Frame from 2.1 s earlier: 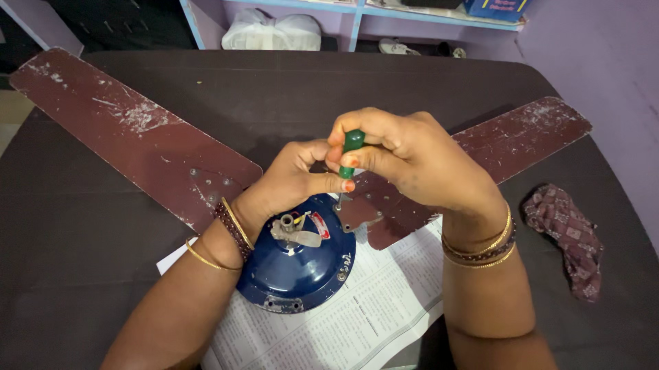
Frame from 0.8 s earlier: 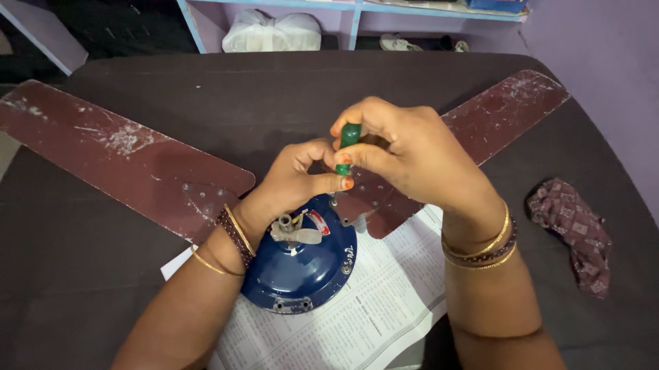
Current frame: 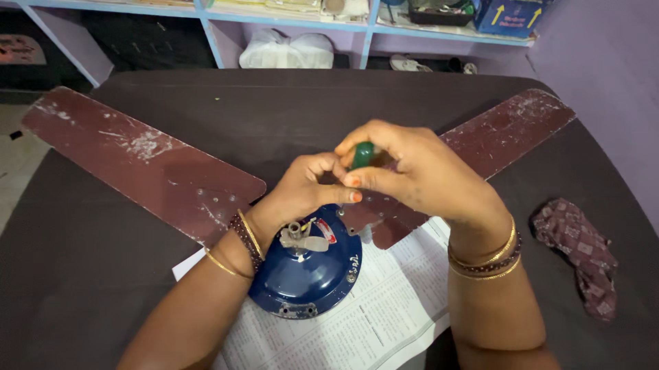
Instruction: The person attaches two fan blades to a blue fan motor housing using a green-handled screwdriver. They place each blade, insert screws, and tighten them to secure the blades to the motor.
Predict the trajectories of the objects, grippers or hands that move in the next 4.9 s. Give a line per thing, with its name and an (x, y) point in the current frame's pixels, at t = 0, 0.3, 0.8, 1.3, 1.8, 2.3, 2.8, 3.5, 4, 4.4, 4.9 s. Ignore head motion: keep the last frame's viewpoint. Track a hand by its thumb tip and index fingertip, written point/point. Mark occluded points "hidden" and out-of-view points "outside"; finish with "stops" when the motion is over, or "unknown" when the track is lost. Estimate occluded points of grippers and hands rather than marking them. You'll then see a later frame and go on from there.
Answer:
green-handled screwdriver: (357, 173) (356, 183) (348, 176) (351, 172) (356, 172) (352, 176) (348, 174) (378, 152) (504, 131) (527, 231) (591, 254)
left hand: (356, 196)/(354, 184) (356, 203)/(353, 191) (354, 206)/(354, 196) (355, 201)/(348, 195) (356, 202)/(351, 196) (355, 204)/(353, 195) (356, 203)/(354, 192) (346, 203)/(358, 183) (330, 222)/(327, 199) (372, 320)/(372, 275) outside/(424, 300)
right hand: (351, 171)/(343, 151) (363, 179)/(332, 140) (347, 160)/(336, 150) (342, 153)/(358, 140) (361, 157)/(351, 135) (348, 164)/(362, 145) (340, 160)/(355, 141) (378, 143)/(389, 109) (514, 140)/(543, 104) (555, 239)/(563, 202) (624, 264)/(640, 231)

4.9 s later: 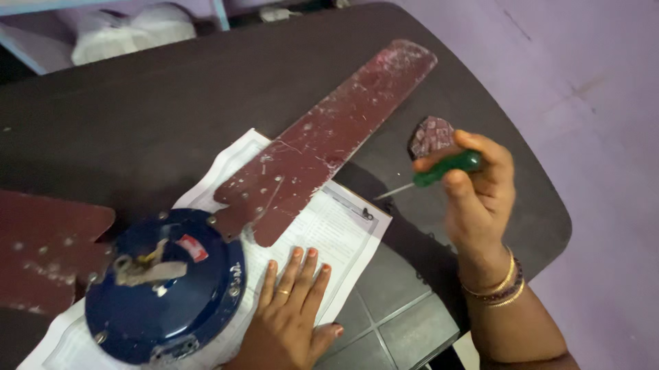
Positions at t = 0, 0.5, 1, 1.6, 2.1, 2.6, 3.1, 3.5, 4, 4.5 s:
green-handled screwdriver: (429, 177) (420, 208) (405, 213) (386, 211) (349, 261) (346, 274) (402, 213) (377, 213) (376, 217) (362, 202)
small dark washer: hidden hidden hidden hidden (322, 261) (315, 275) hidden hidden hidden (316, 273)
left hand: (338, 332)/(322, 267) (340, 337)/(325, 270) (333, 324)/(332, 280) (329, 312)/(330, 277) (311, 294)/(308, 272) (307, 291)/(306, 284) (318, 293)/(316, 282) (317, 290)/(319, 278) (310, 303)/(316, 269) (257, 334)/(259, 293)
right hand: (453, 177)/(458, 142) (393, 214)/(396, 202) (373, 218)/(387, 209) (373, 223)/(368, 206) (337, 274)/(324, 260) (329, 287)/(315, 270) (384, 217)/(374, 203) (371, 221)/(354, 206) (364, 227)/(352, 210) (335, 216)/(342, 198)

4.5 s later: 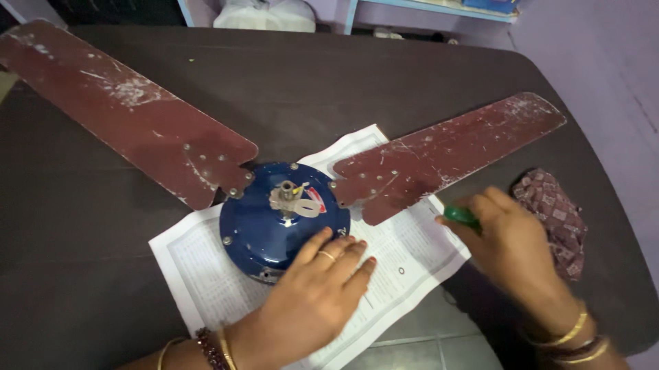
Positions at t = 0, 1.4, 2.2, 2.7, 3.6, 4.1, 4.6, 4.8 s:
green-handled screwdriver: (476, 221) (383, 207) (403, 192) (417, 190) (409, 219) (407, 223) stops
maroon fan blade: (449, 153) (437, 138) (409, 112) (404, 114) (431, 132) (434, 138) stops
left hand: (355, 293)/(368, 260) (331, 281)/(344, 244) stops
right hand: (443, 225)/(457, 211) (361, 223)/(370, 204) (382, 203)/(388, 189) (404, 193)/(395, 175) (383, 205)/(388, 211) (381, 209)/(387, 215) (377, 210)/(387, 220) (393, 222)/(380, 209)

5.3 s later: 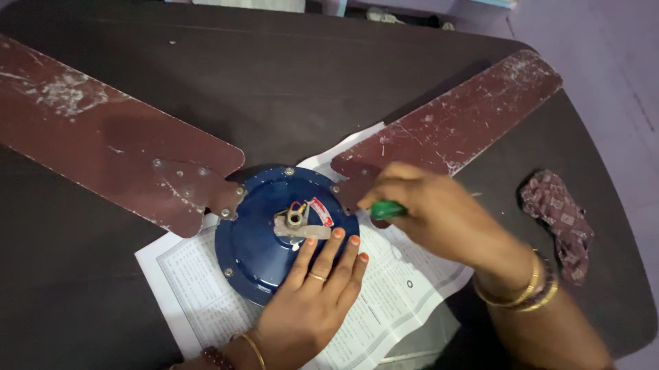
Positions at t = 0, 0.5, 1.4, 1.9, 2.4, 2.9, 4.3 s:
green-handled screwdriver: (402, 208) (380, 199) (368, 206) (378, 205) (375, 203) (519, 138) (405, 153)
right hand: (382, 218)/(371, 204) (367, 211)/(352, 196) (358, 209)/(353, 200) (362, 216)/(352, 200) (359, 211)/(364, 202) (484, 155)/(481, 118) (396, 163)/(391, 146)

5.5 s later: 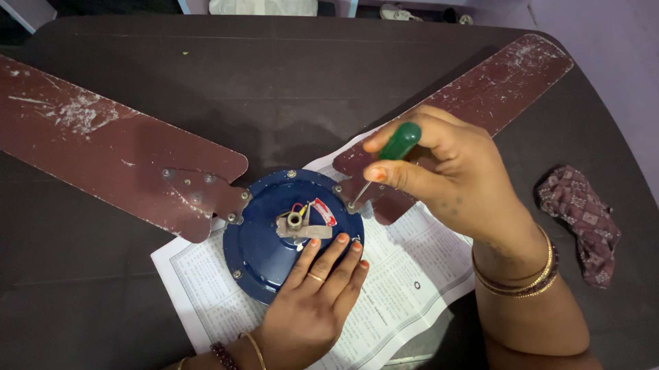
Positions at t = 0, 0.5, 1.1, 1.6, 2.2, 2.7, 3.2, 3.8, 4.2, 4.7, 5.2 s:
green-handled screwdriver: (385, 160) (385, 159) (373, 168) (377, 164) (417, 148) (410, 151) (379, 189) (373, 191) (370, 189) (372, 188) (385, 181)
right hand: (373, 174)/(374, 153) (371, 173)/(374, 152) (345, 187)/(354, 158) (355, 176)/(358, 147) (399, 160)/(406, 129) (394, 145)/(394, 125) (348, 204)/(357, 193) (354, 212)/(348, 193) (350, 206)/(344, 193) (354, 204)/(353, 193) (363, 198)/(362, 192)

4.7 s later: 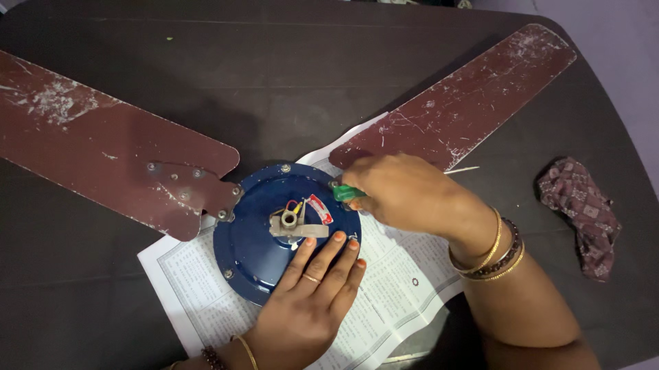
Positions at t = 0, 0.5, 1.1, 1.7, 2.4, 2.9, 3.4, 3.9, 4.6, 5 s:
green-handled screwdriver: (371, 187) (385, 180) (401, 145) (396, 151) (378, 153) (380, 157) (393, 166) (391, 171) (385, 173) (381, 179)
right hand: (353, 204)/(351, 193) (362, 199)/(361, 193) (388, 165)/(383, 131) (390, 171)/(375, 118) (361, 176)/(360, 105) (362, 170)/(362, 101) (393, 172)/(381, 109) (408, 160)/(383, 113) (372, 172)/(378, 129) (392, 173)/(387, 138)

